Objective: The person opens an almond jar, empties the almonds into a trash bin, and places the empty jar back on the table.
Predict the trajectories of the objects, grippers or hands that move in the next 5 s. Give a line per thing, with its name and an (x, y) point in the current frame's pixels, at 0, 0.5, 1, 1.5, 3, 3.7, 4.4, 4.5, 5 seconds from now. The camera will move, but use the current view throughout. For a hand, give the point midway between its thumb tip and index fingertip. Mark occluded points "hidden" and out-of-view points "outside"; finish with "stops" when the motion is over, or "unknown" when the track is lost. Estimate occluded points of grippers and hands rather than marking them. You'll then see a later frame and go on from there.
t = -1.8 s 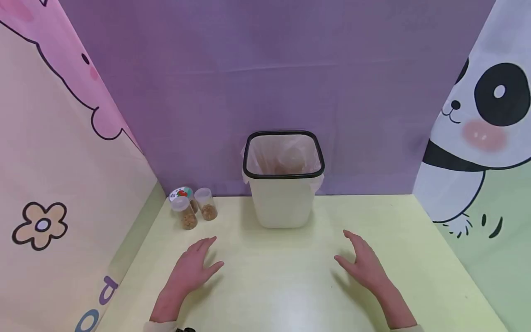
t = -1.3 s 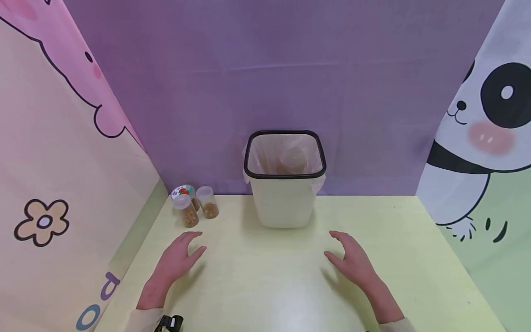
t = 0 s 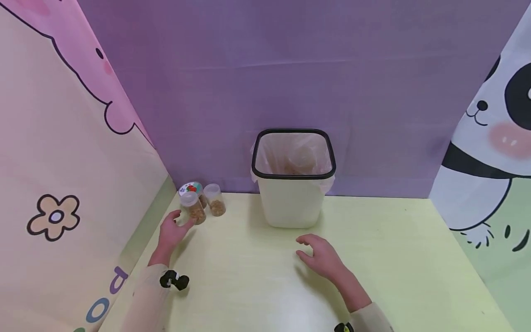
clear tall almond jar: (194, 209) (194, 209) (193, 208) (193, 209) (216, 214) (245, 225) (271, 234) (274, 235) (286, 238)
translucent white jar lid: (189, 198) (189, 199) (189, 199) (189, 201) (224, 204) (258, 216) (289, 228) (293, 229) (305, 233)
left hand: (182, 214) (190, 214) (192, 214) (191, 215) (207, 219) (235, 227) (258, 236) (260, 236) (270, 240)
right hand: (289, 245) (284, 249) (277, 252) (281, 254) (307, 237) (308, 241) (306, 234) (304, 232) (298, 231)

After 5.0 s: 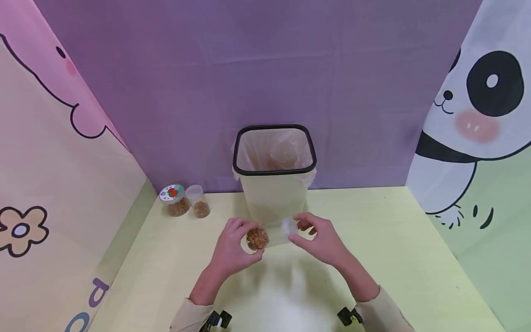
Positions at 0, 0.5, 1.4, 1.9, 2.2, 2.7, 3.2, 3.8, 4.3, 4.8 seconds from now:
clear tall almond jar: (270, 234) (274, 238) (274, 241) (276, 244) (275, 245) stops
translucent white jar lid: (290, 228) (293, 233) (296, 235) (297, 237) (296, 238) (295, 240) (297, 243) stops
left hand: (255, 237) (258, 239) (257, 245) (258, 246) stops
right hand: (283, 226) (282, 232) (286, 234) (285, 234) (284, 235) (284, 239) (288, 237) (289, 242) (290, 242) (289, 236)

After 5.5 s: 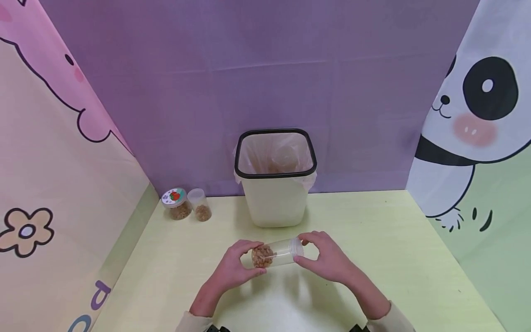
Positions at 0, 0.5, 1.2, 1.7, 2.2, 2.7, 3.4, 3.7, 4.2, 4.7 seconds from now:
translucent white jar lid: (297, 249) (297, 251) (296, 250) (298, 253) (298, 255) (297, 254) (297, 256) (298, 257) (303, 255) (317, 251)
right hand: (287, 247) (288, 248) (292, 247) (290, 251) (288, 250) (290, 250) (286, 255) (287, 254) (295, 252) (307, 248)

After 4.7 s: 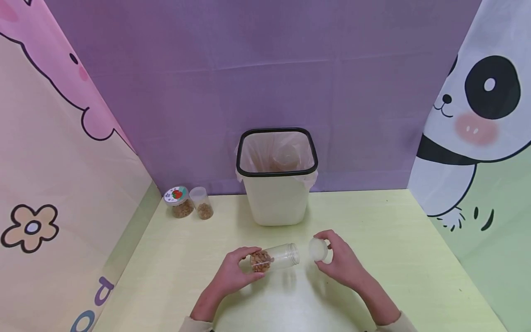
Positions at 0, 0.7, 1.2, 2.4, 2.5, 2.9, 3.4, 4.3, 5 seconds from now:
translucent white jar lid: (318, 249) (326, 240) (336, 232) (360, 217) (361, 215) stops
right hand: (308, 246) (316, 239) (327, 230) (349, 215) (351, 213) (355, 214) (356, 216) (355, 201) (339, 172)

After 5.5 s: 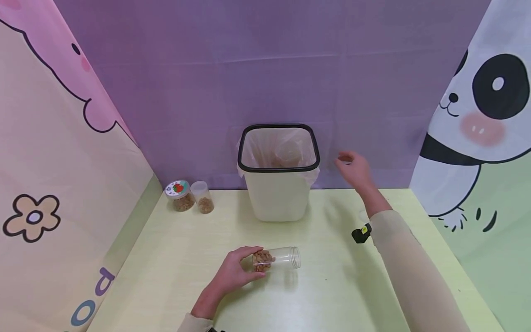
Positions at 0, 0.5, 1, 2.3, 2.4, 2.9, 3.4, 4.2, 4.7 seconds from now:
clear tall almond jar: (276, 259) (276, 259) (276, 260) (262, 229) (259, 225) (250, 206) (241, 187) (233, 164) (229, 151)
left hand: (257, 258) (257, 259) (257, 259) (243, 228) (240, 224) (230, 207) (222, 190) (214, 168) (211, 157)
right hand: (328, 157) (315, 149) (308, 149) stops

